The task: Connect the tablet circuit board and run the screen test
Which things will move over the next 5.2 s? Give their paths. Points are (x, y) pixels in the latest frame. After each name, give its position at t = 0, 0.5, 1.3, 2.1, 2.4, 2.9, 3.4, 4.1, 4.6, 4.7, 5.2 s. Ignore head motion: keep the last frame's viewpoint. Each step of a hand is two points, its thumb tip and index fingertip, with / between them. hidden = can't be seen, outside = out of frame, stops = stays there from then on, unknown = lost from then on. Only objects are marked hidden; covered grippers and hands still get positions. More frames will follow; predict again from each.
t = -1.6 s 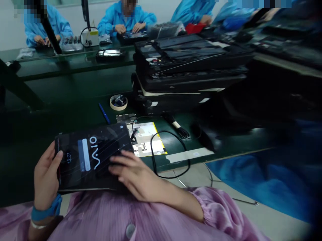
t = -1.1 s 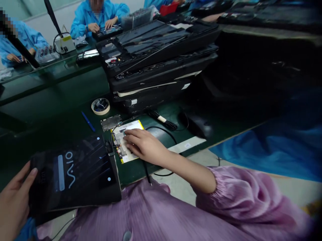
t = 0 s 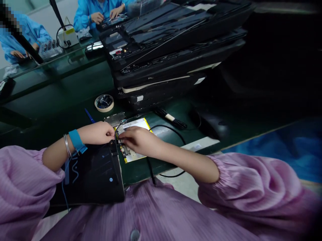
left hand: (111, 139)/(110, 144) (115, 144)/(110, 145) (114, 142)/(109, 142) (110, 139)/(107, 137) (112, 133)/(110, 127) (118, 140)/(118, 135) (119, 141)/(118, 143) (120, 141)/(118, 140) (123, 143)/(118, 143) (122, 142)/(119, 143) (121, 141)/(121, 144)
right hand: (124, 141)/(118, 142) (120, 141)/(117, 143) (121, 139)/(118, 141) (111, 126)/(113, 130) (119, 125)/(119, 128) (128, 134)/(127, 136) (121, 133)/(117, 131) (121, 138)/(122, 141) (126, 137)/(129, 138) stops

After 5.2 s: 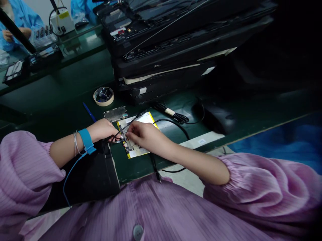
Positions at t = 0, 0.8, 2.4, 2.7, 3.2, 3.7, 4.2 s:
black tablet screen assembly: (83, 171) (83, 171) hidden (85, 169) (91, 167) (86, 171) (91, 166)
right hand: (128, 134)/(130, 135) (129, 140)/(125, 138) (139, 127)/(133, 122) (138, 129)/(133, 122) stops

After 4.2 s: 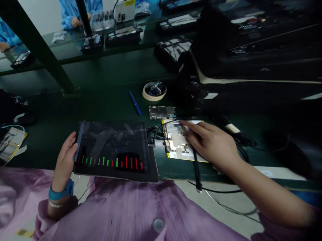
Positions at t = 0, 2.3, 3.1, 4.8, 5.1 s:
black tablet screen assembly: (114, 150) (102, 150) hidden hidden (109, 149)
looped black USB cable: (220, 159) (232, 157) (237, 154) (225, 154) (225, 154)
left hand: (76, 141)/(75, 133) (83, 130)/(79, 123) unknown
right hand: (188, 132)/(182, 123) (166, 148)/(157, 139) (171, 144)/(164, 143) (157, 145)/(155, 147) (158, 145)/(155, 148)

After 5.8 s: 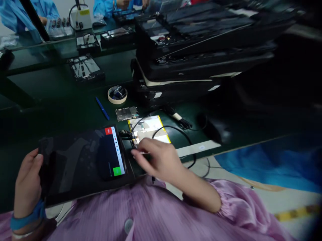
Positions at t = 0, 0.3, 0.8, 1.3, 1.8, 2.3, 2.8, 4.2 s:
black tablet screen assembly: (85, 163) (84, 165) (92, 163) (91, 162) (85, 164) (84, 165) (88, 168) (89, 165)
looped black USB cable: (174, 147) (169, 148) (166, 148) (166, 148) (172, 150) (175, 146) stops
left hand: (42, 154)/(40, 148) (48, 154)/(43, 149) (55, 159)/(46, 149) (59, 160)/(46, 149) (59, 157)/(46, 147) (59, 157)/(47, 147) (81, 157)/(82, 139) (100, 134)/(95, 133)
right hand: (134, 148)/(140, 153) (149, 126)/(143, 121) (145, 131)/(138, 123) (146, 130)/(141, 123) (143, 128)/(135, 121) (132, 138)/(136, 139) (145, 143)/(137, 137) (135, 132)/(134, 131)

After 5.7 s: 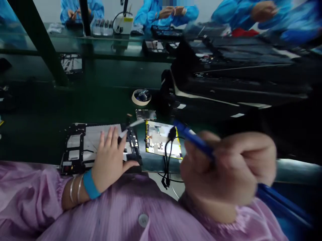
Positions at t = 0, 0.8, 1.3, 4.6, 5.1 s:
black tablet screen assembly: (101, 147) (102, 146) (101, 144) (85, 55) (85, 55)
black tablet screen assembly: hidden hidden hidden (102, 152) (110, 149)
blue pen: (241, 174) (167, 174) (195, 171) (126, 106) (126, 106)
left hand: (138, 164)/(124, 136) (122, 176)/(110, 137) (100, 166)/(110, 156) (69, 133)/(68, 133) (117, 132)/(118, 120)
right hand: (200, 144)/(196, 142) (138, 159)/(140, 165) (155, 154)/(156, 159) (171, 137)/(157, 142) (152, 129)/(146, 131)

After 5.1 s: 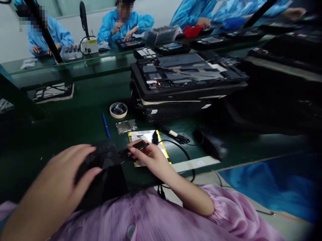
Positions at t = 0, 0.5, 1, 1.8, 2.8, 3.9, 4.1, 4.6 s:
left hand: (91, 166)/(92, 150) (130, 147)/(132, 150) (127, 150)/(129, 154) (126, 152)/(129, 159) (126, 151)/(129, 158) (140, 163)/(134, 164) (154, 160)/(150, 163) (142, 156)/(142, 157)
right hand: (128, 148)/(127, 148) (141, 146)/(137, 141) (139, 154)/(133, 145) (139, 154)/(134, 145) (139, 155)/(134, 146) (178, 141)/(165, 133) (166, 150)/(160, 153) (149, 154)/(146, 157)

